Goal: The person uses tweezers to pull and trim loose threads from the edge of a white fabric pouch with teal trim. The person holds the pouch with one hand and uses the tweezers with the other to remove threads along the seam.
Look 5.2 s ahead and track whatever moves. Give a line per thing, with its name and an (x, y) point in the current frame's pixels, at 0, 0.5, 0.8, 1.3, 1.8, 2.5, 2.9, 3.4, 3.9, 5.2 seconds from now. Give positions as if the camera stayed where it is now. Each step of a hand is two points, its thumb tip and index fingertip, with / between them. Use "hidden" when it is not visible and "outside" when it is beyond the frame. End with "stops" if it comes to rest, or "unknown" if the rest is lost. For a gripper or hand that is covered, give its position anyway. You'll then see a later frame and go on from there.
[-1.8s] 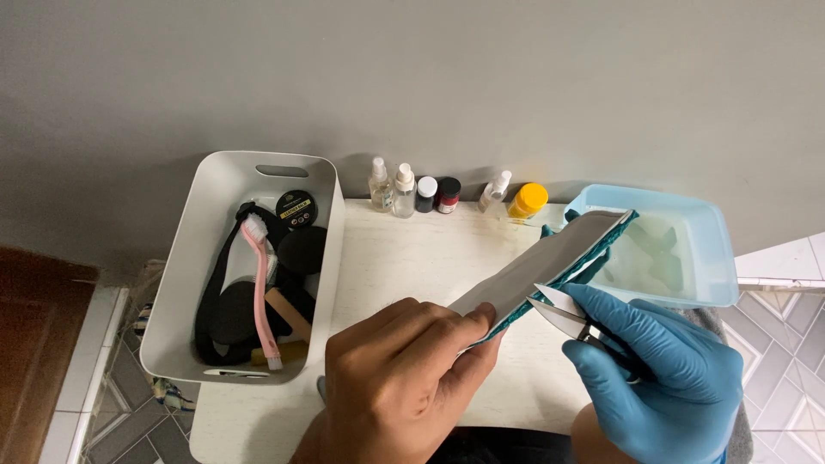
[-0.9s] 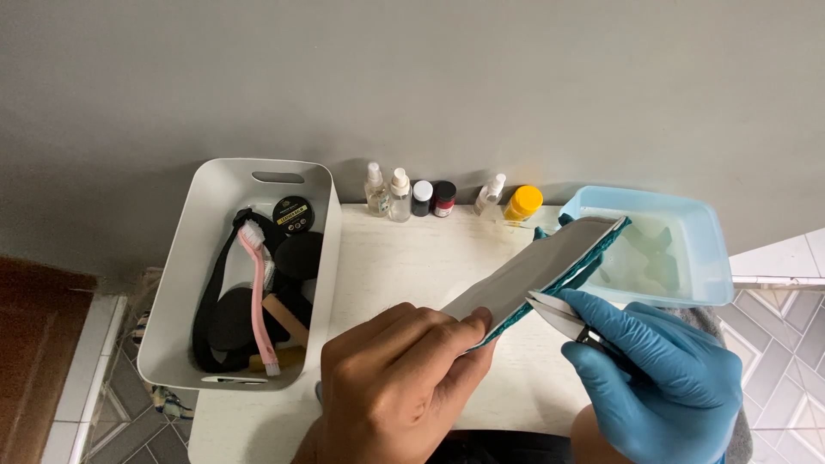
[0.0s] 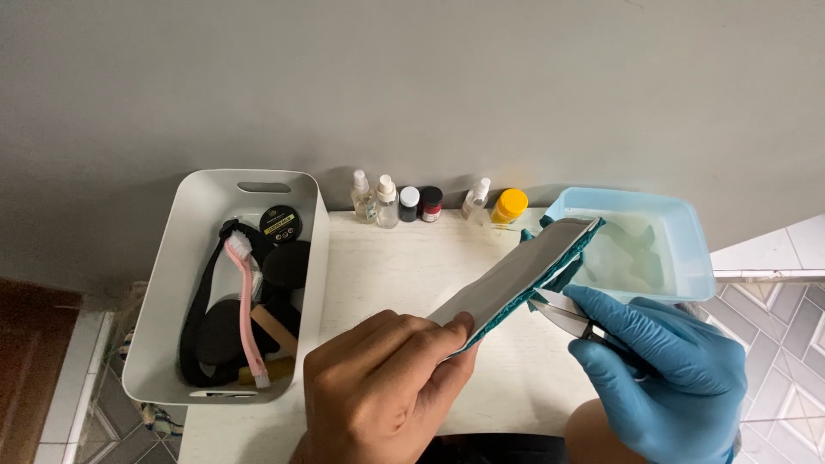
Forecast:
white fabric pouch with teal trim: (492, 294) (493, 295) (493, 294) (493, 295) (492, 295) (493, 297) (526, 340) (482, 318) (481, 325) (482, 326)
black-handled metal thread snips: (590, 330) (584, 335) (594, 335) (585, 327) (581, 326) (604, 331) (671, 278) (603, 292) (617, 292) (646, 276)
left hand: (471, 322)/(457, 335) (473, 322)/(458, 336) (471, 323)/(456, 337) (471, 323)/(458, 341) (472, 325)/(457, 339) (469, 322)/(458, 336) (504, 356)/(483, 357) (509, 306)/(508, 293) (453, 308)/(480, 285) (447, 319)/(452, 310)
right hand: (580, 334)/(586, 295) (575, 337)/(572, 298) (580, 339)/(588, 300) (571, 327)/(575, 299) (568, 328)/(578, 290) (587, 334)/(603, 296) (636, 291)/(641, 262) (562, 308)/(567, 272) (574, 306)/(583, 273) (604, 288)/(618, 255)

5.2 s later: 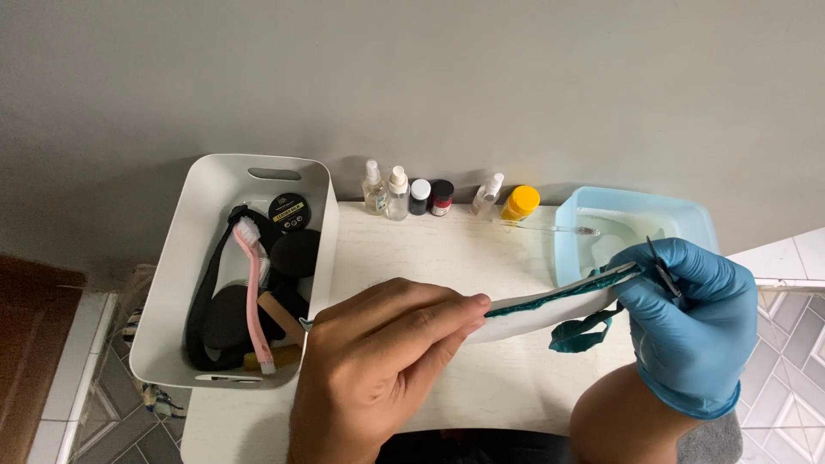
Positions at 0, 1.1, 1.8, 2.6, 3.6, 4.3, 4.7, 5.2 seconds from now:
white fabric pouch with teal trim: (500, 321) (486, 267) (499, 257) (483, 289) (491, 305) (472, 301) (467, 287) (466, 290)
black-handled metal thread snips: (666, 277) (645, 278) (532, 283) (602, 212) (612, 261) (613, 258) (580, 293) (540, 293)
left hand: (474, 312)/(480, 302) (476, 240)/(484, 238) (477, 233)/(500, 233) (481, 238)/(492, 221) (511, 278)/(510, 277) (504, 298)/(492, 265) (481, 282)/(473, 287) (484, 284)/(474, 286)
right hand: (622, 287)/(639, 255) (623, 291)/(630, 256) (521, 293)/(511, 259) (583, 216)/(562, 194) (570, 259)/(562, 253) (574, 256)/(567, 249) (574, 304)/(559, 279) (528, 303)/(516, 267)

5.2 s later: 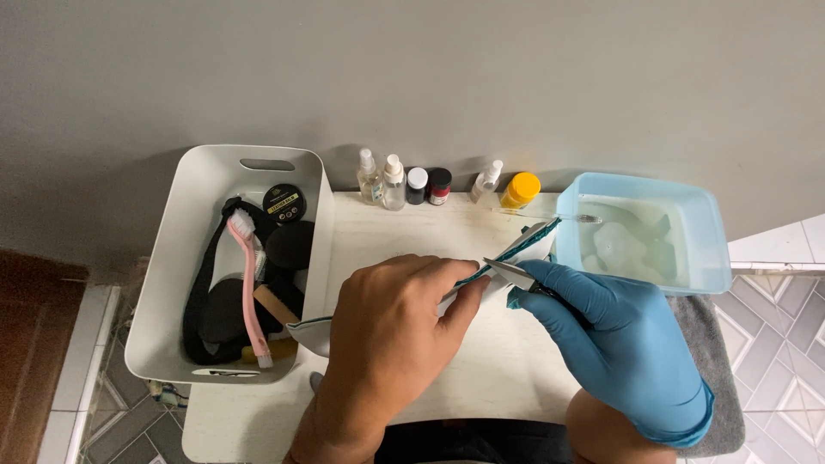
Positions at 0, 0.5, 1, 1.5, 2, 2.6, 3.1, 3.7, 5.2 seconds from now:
white fabric pouch with teal trim: (462, 286) (467, 296) (459, 319) (463, 324) (465, 323) (442, 328) (444, 329) (449, 328) (451, 325)
black-handled metal thread snips: (539, 289) (621, 229) (599, 270) (591, 300) (607, 300) (562, 291) (564, 293) (577, 306) (565, 300)
left hand: (480, 280)/(470, 282) (485, 293)/(475, 292) (505, 294)/(497, 290) (501, 285)/(498, 291) (504, 288)/(498, 293) (495, 294)/(483, 301) (498, 295)/(486, 302) (492, 287)/(485, 294) (491, 280)/(485, 294)
right hand: (526, 299)/(514, 261) (600, 233)/(569, 213) (560, 273)/(552, 247) (556, 318)/(578, 256) (582, 316)/(620, 238) (548, 300)/(541, 263) (556, 303)/(547, 268) (557, 318)/(565, 266) (550, 305)/(548, 261)

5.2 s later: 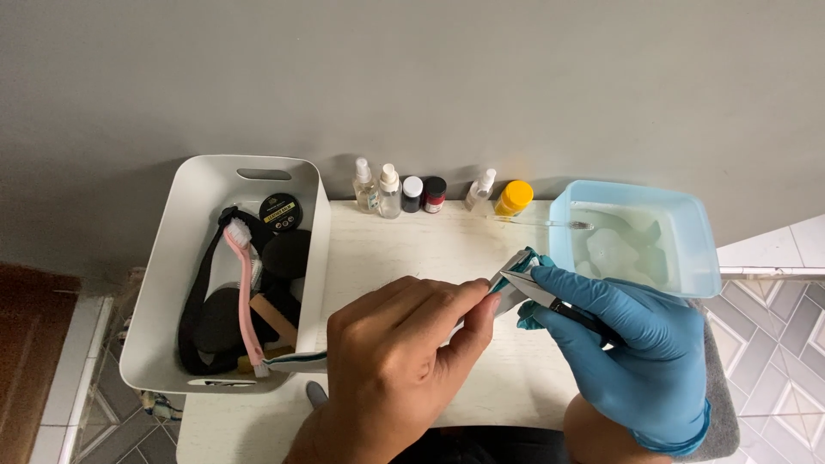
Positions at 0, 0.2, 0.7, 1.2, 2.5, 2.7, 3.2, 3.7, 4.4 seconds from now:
white fabric pouch with teal trim: (446, 330) (446, 330) (446, 331) (445, 334) (450, 339) (453, 341) (452, 345) stops
black-handled metal thread snips: (557, 304) (572, 300) (574, 299) (603, 285) (616, 308) (623, 320) (591, 335) (588, 335) (582, 338)
left hand: (484, 285)/(478, 299) (479, 285)/(476, 301) (482, 287)/(476, 301) (484, 292)/(477, 301) (511, 315)/(501, 321) (513, 321)/(502, 330) (514, 328)/(504, 334) (516, 331)/(501, 338) (512, 330)/(499, 338)
right hand: (543, 310)/(540, 267) (555, 308)/(562, 270) (560, 305)/(554, 269) (581, 295)/(602, 251) (618, 343)/(607, 273) (596, 359)/(607, 274) (573, 361)/(567, 308) (575, 362)/(564, 310) (575, 368)/(563, 319)

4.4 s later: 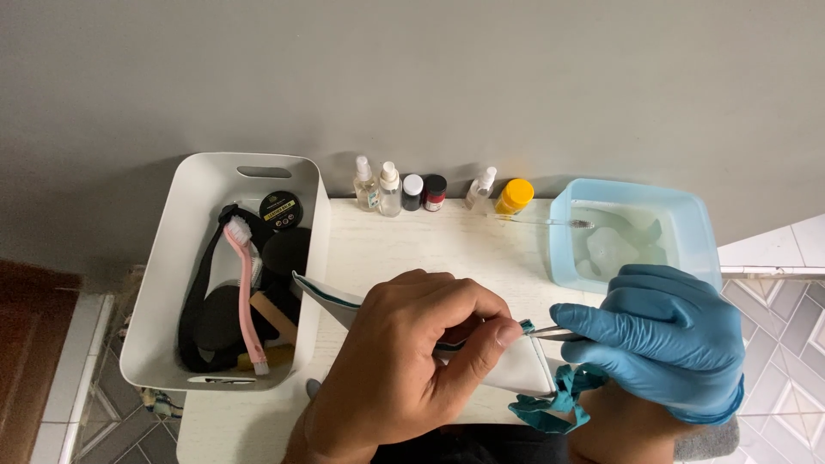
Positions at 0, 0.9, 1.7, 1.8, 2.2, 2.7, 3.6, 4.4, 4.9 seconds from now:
white fabric pouch with teal trim: (451, 345) (450, 343) (448, 344) (448, 344) (446, 343) (440, 339) (549, 307) (501, 266) (499, 278)
black-handled metal thread snips: (583, 335) (594, 332) (595, 333) (599, 332) (602, 330) (614, 324) (695, 295) (758, 202) (563, 279)
left hand: (513, 326)/(499, 335) (513, 333)/(506, 339) (515, 336)/(506, 341) (514, 335)/(508, 341) (512, 332)/(504, 341) (504, 324)/(495, 332) (432, 316)/(421, 315) (433, 282)/(419, 274) (480, 261)/(475, 258)
right hand: (575, 366)/(563, 316) (562, 353)/(570, 303) (590, 359)/(566, 307) (594, 351)/(576, 306) (588, 353)/(595, 347) (606, 350)/(592, 311) (716, 242)/(705, 248) (703, 203)/(707, 178) (560, 294)/(545, 265)

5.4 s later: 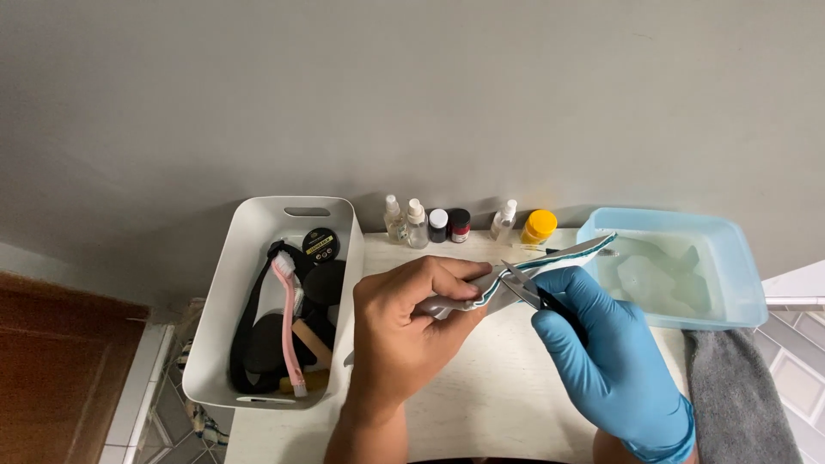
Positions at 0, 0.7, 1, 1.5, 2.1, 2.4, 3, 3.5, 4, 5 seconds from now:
white fabric pouch with teal trim: (505, 281) (509, 289) (514, 284) (514, 291) (529, 286) (531, 292) (542, 261) stops
black-handled metal thread snips: (544, 300) (551, 302) (535, 304) (576, 279) (587, 269) (595, 282) (544, 309) (548, 313) (554, 314) (581, 304)
left hand: (491, 291)/(464, 300) (491, 296)/(464, 305) (492, 293)/(463, 305) (484, 290)/(445, 304) (510, 289)/(519, 266) (502, 289)/(507, 267) (503, 288)/(512, 251) (498, 285)/(514, 254) (496, 284)/(505, 252) (509, 285)/(505, 257)
right hand: (543, 312)/(519, 274) (545, 315)/(532, 293) (532, 318)/(518, 283) (561, 296)/(563, 246) (552, 268)/(553, 241) (583, 304)/(580, 259) (539, 327)/(523, 291) (539, 329)/(536, 299) (546, 331)/(538, 303) (571, 310)/(558, 285)

